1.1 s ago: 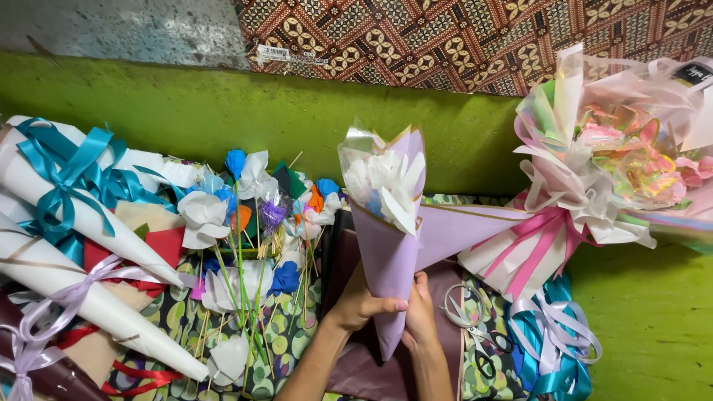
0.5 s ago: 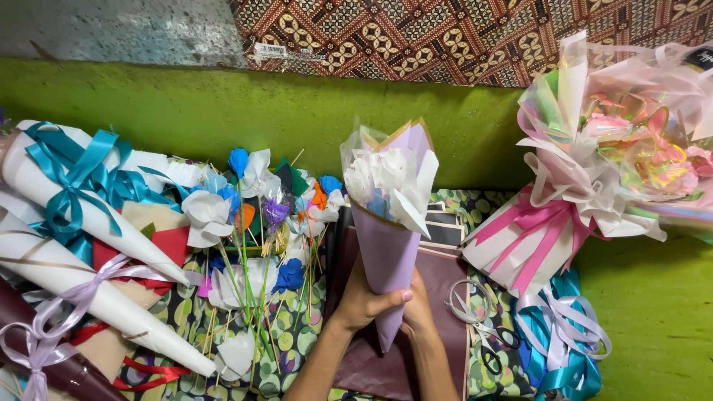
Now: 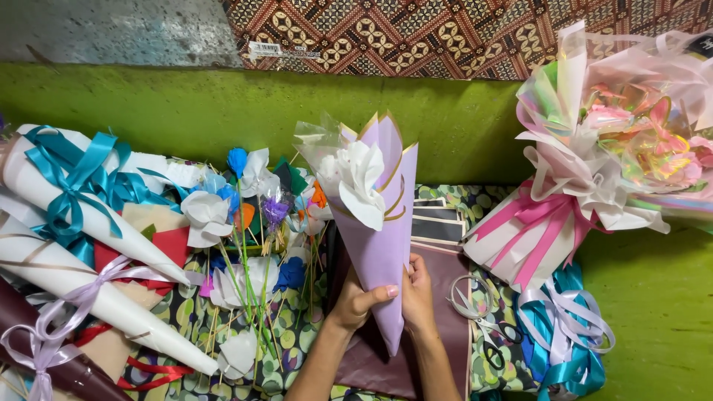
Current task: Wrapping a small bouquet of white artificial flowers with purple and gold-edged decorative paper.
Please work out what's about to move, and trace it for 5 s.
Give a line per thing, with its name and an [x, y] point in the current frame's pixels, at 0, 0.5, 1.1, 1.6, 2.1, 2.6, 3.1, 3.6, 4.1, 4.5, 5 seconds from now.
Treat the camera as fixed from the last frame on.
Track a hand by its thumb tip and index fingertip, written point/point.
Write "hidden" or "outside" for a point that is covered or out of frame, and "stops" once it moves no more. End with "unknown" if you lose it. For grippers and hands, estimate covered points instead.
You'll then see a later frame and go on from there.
white flower bouquet in purple gold-edged paper: [377, 228] [382, 233] [390, 230] [399, 223] [427, 222] [441, 225] [447, 216] [431, 218] [416, 218] [409, 217] [415, 212]
left hand: [395, 289]/[399, 258] [392, 283]/[384, 249] [396, 280]/[360, 229] [407, 286]/[384, 238] [424, 305]/[400, 261] [406, 240]/[400, 235] [399, 256]/[399, 241] [419, 277]/[405, 244] [431, 288]/[407, 229] [419, 271]/[402, 224] [421, 294]/[382, 223]
right hand: [397, 262]/[399, 264] [416, 258]/[417, 258] [421, 267]/[442, 267] [393, 312]/[412, 273] [390, 305]/[400, 295] [391, 310]/[408, 280] [398, 290]/[409, 275] [388, 289]/[400, 269] [387, 289]/[397, 288] [374, 293]/[382, 275] [380, 298]/[386, 279]

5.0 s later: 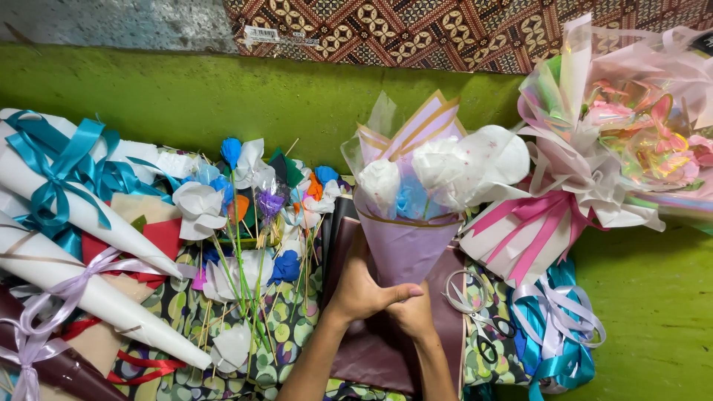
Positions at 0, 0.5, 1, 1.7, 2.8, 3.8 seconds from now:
white flower bouquet in purple gold-edged paper: [414, 206] [435, 214] [429, 209] [441, 208] [371, 206] [360, 220]
left hand: [420, 289]/[382, 216] [378, 256]/[378, 233] [364, 249]/[366, 229] [389, 275]/[388, 275] [423, 279]/[359, 246] [390, 276]/[363, 241]
right hand: [376, 292]/[383, 273] [385, 304]/[394, 305] [384, 293]/[394, 287] [390, 290]/[398, 258] [382, 278]/[392, 265] [426, 271]/[430, 237]

